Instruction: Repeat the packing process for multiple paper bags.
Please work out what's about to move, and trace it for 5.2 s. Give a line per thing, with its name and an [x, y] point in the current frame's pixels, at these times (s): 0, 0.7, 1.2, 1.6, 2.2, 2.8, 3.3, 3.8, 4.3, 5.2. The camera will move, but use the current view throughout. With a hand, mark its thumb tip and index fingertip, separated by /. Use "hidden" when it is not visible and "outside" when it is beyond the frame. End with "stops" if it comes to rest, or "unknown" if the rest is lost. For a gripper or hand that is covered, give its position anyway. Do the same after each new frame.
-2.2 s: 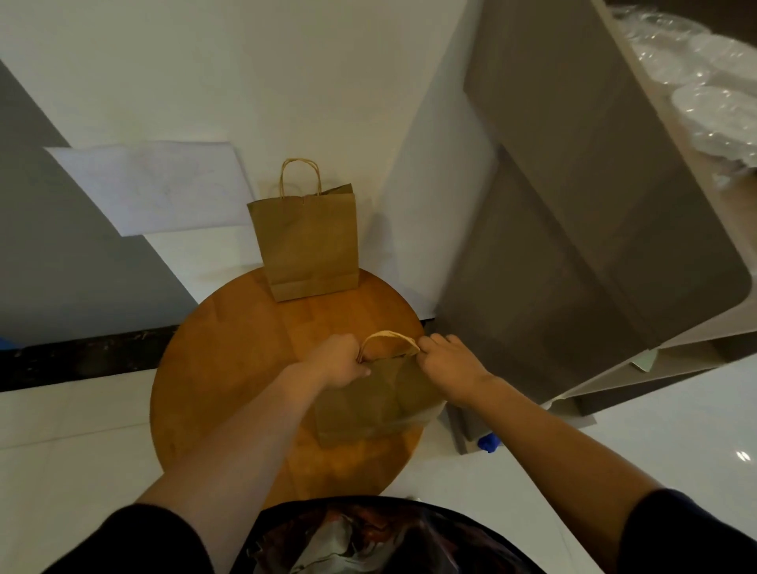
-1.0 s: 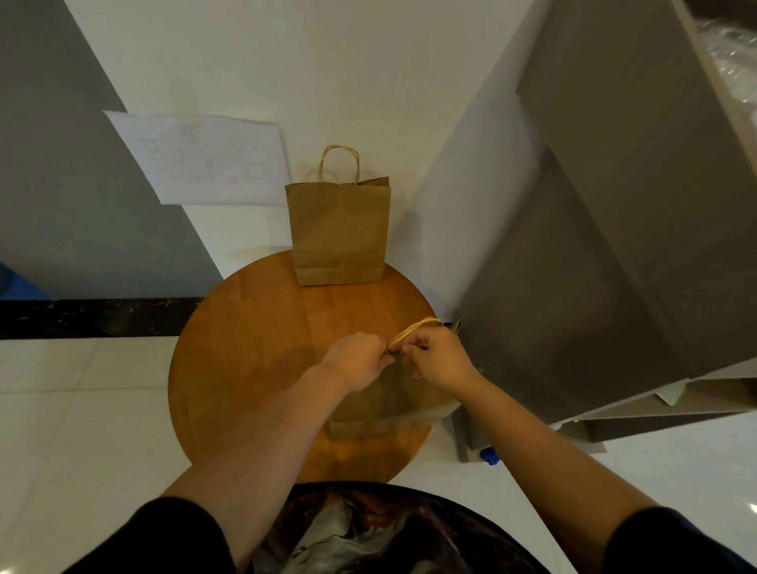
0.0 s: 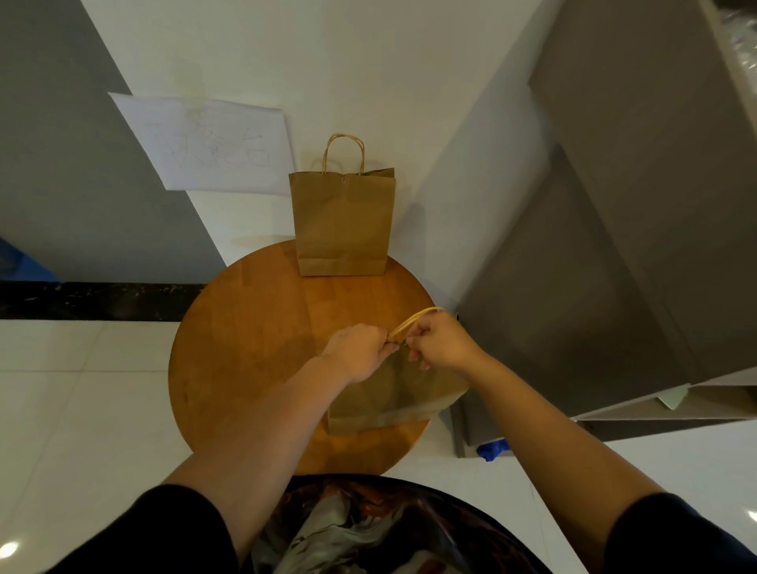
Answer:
brown paper bag: [396, 387] [397, 387] [397, 387] [396, 389] [394, 388] [346, 346] [259, 278] [259, 269] [244, 269] [257, 260]
brown paper bag: [343, 222] [343, 222] [343, 222] [343, 222] [343, 222] [343, 222] [343, 222] [343, 222] [338, 216] [357, 211]
left hand: [396, 339]/[383, 354] [395, 337]/[390, 347] [395, 338]/[393, 347] [393, 339]/[391, 348] [394, 345]/[387, 353] [321, 288]/[318, 291] [190, 205]/[203, 213] [205, 199]/[204, 207] [211, 216]/[168, 181] [239, 183]/[248, 186]
right hand: [411, 337]/[405, 344] [410, 332]/[405, 343] [411, 337]/[402, 348] [404, 340]/[397, 351] [405, 345]/[393, 341] [360, 278]/[357, 289] [252, 199]/[253, 208] [252, 184]/[255, 192] [323, 185]/[325, 174] [357, 166]/[351, 173]

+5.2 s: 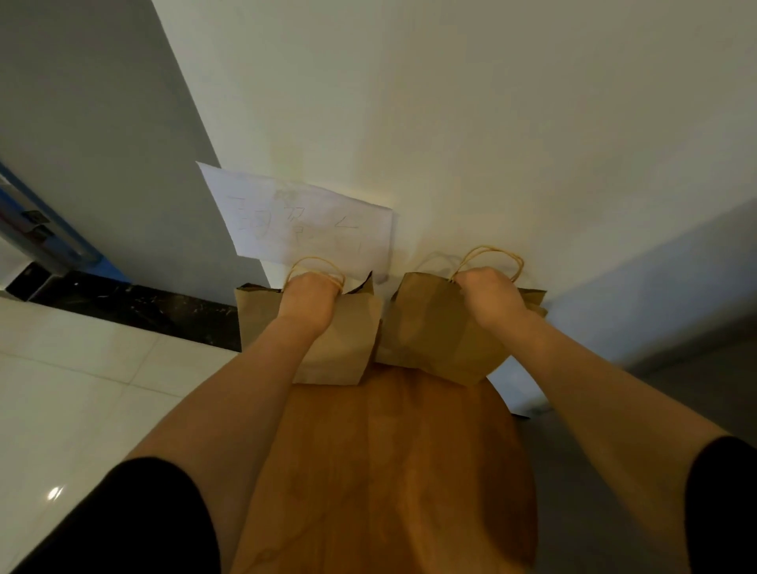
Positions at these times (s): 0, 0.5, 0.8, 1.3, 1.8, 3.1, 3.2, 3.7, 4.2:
brown paper bag: [319, 334] [340, 313] [338, 314] [343, 318] stops
left hand: [321, 285]/[331, 283] [350, 276]/[359, 273] [347, 285]/[356, 256] [386, 350]/[380, 369] outside unknown
right hand: [472, 286]/[461, 288] [475, 294]/[462, 293] [474, 295]/[465, 274] [483, 367]/[488, 384] outside unknown

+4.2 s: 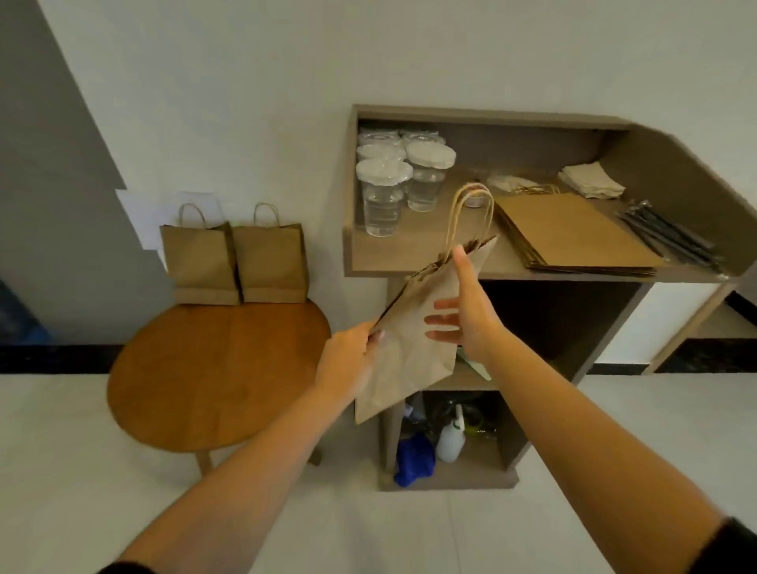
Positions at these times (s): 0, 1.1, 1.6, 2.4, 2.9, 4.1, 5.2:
brown paper bag: [416, 331] [252, 383] [288, 395] [281, 387] [276, 401] [259, 377] [259, 377]
left hand: [378, 327]/[381, 325] [224, 377]/[253, 360] [254, 388]/[258, 400] [183, 388]/[187, 399] [202, 379]/[198, 398] [191, 310]/[188, 324] [347, 170]/[353, 170]
right hand: [452, 249]/[445, 279] [217, 381]/[215, 376] [269, 389]/[280, 373] [327, 371]/[325, 380] [309, 365]/[308, 378] [270, 302]/[271, 318] [371, 175]/[394, 150]

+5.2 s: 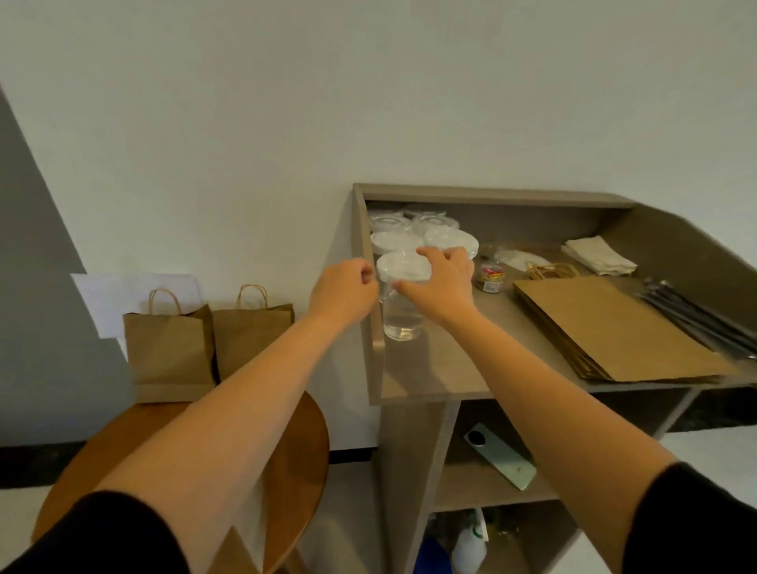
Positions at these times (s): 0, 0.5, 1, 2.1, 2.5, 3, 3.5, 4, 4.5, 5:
brown paper bag: [242, 533] [242, 533] [242, 533] [237, 483] [232, 480] [248, 491] [239, 491] [243, 492] [225, 487] [205, 479]
lidded clear plastic cup: [403, 296] [411, 297] [437, 356] [226, 350] [189, 372] [214, 444] [219, 478] [237, 491] [238, 478] hidden
left hand: [369, 273]/[372, 270] [379, 272]/[381, 251] [491, 384]/[456, 315] [206, 437]/[205, 448] [224, 475]/[181, 438] [211, 513]/[193, 436] [199, 522]/[194, 439] [197, 523]/[194, 445] [209, 452]/[208, 439] [323, 415]/[319, 420]
right hand: [396, 278]/[419, 247] [389, 281]/[422, 237] [404, 345]/[430, 264] [209, 365]/[223, 304] [175, 384]/[188, 334] [212, 472]/[199, 424] [221, 504]/[210, 449] [237, 511]/[232, 463] [218, 453]/[228, 450] [331, 414]/[333, 411]

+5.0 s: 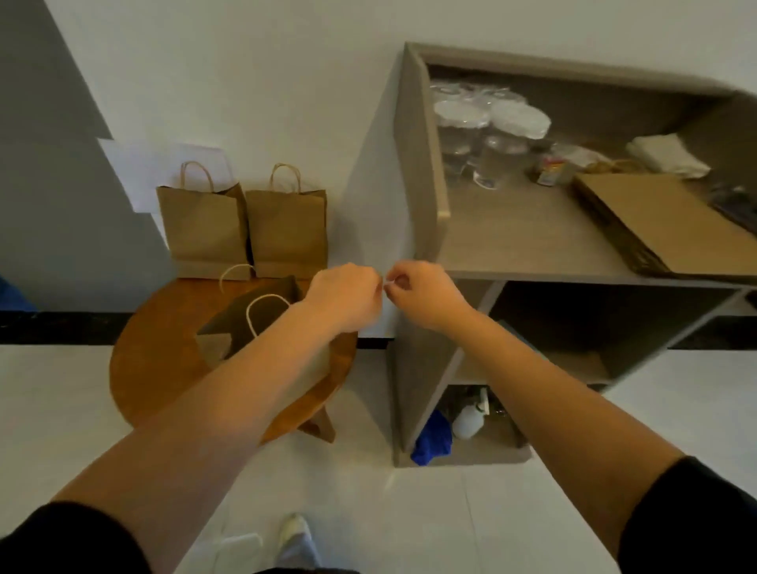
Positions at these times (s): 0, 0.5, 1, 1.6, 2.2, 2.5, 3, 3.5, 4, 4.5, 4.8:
white paper napkin: [668, 154] [668, 154] [668, 154] [668, 154] [673, 148] [674, 150] [683, 174] [697, 164] [714, 151] [649, 205] [701, 191]
wrapped black straw: hidden hidden hidden hidden hidden hidden hidden [747, 223] [712, 173] [645, 230] [701, 203]
wrapped black straw: hidden hidden hidden hidden hidden hidden hidden [755, 228] [718, 165] [699, 220] [744, 223]
left hand: [379, 281]/[373, 288] [605, 259]/[602, 265] [681, 169]/[673, 182] [688, 151]/[683, 159] [675, 158]/[673, 167] [682, 144]/[673, 162] [688, 156]/[695, 151] [716, 144]/[714, 144] [753, 132]/outside [679, 188]/[676, 182] [733, 165]/[734, 166]
right hand: [386, 282]/[385, 282] [629, 256]/[622, 250] [706, 170]/[699, 175] [690, 158]/[686, 153] [683, 159]/[673, 170] [703, 137]/[694, 148] [716, 170]/[717, 173] [733, 193]/[737, 196] [748, 100]/[743, 102] [719, 152]/[716, 158] [752, 168]/[740, 176]

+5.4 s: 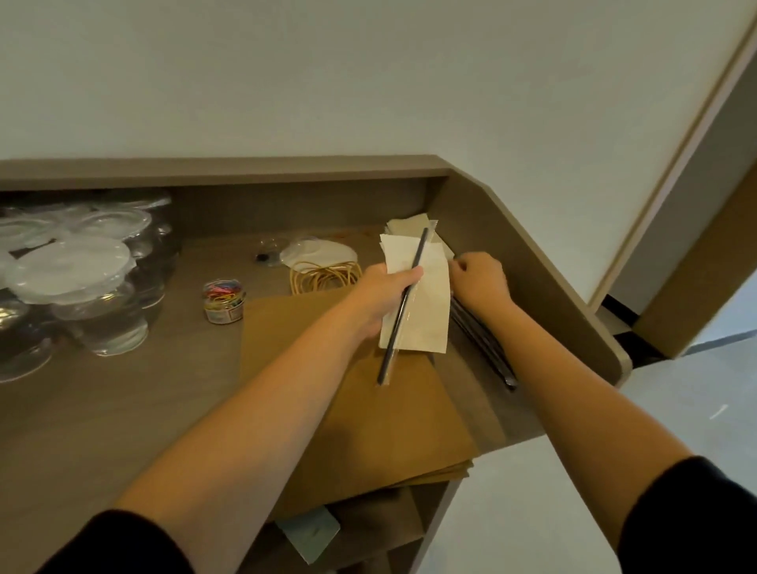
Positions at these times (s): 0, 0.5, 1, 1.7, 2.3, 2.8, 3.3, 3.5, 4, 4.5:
white paper napkin: [418, 293] [245, 368] outside outside outside hidden hidden hidden hidden hidden
wrapped black straw: [403, 304] [226, 389] outside outside outside hidden hidden hidden hidden hidden
left hand: [423, 265]/[420, 267] [233, 336]/[245, 343] outside outside outside outside outside [36, 370]/[42, 385] [156, 338]/[153, 346] [161, 338]/[163, 346]
right hand: [446, 258]/[449, 281] [220, 300]/[232, 266] outside outside outside outside outside [52, 394]/[47, 396] [228, 292]/[229, 297] [225, 281]/[232, 293]

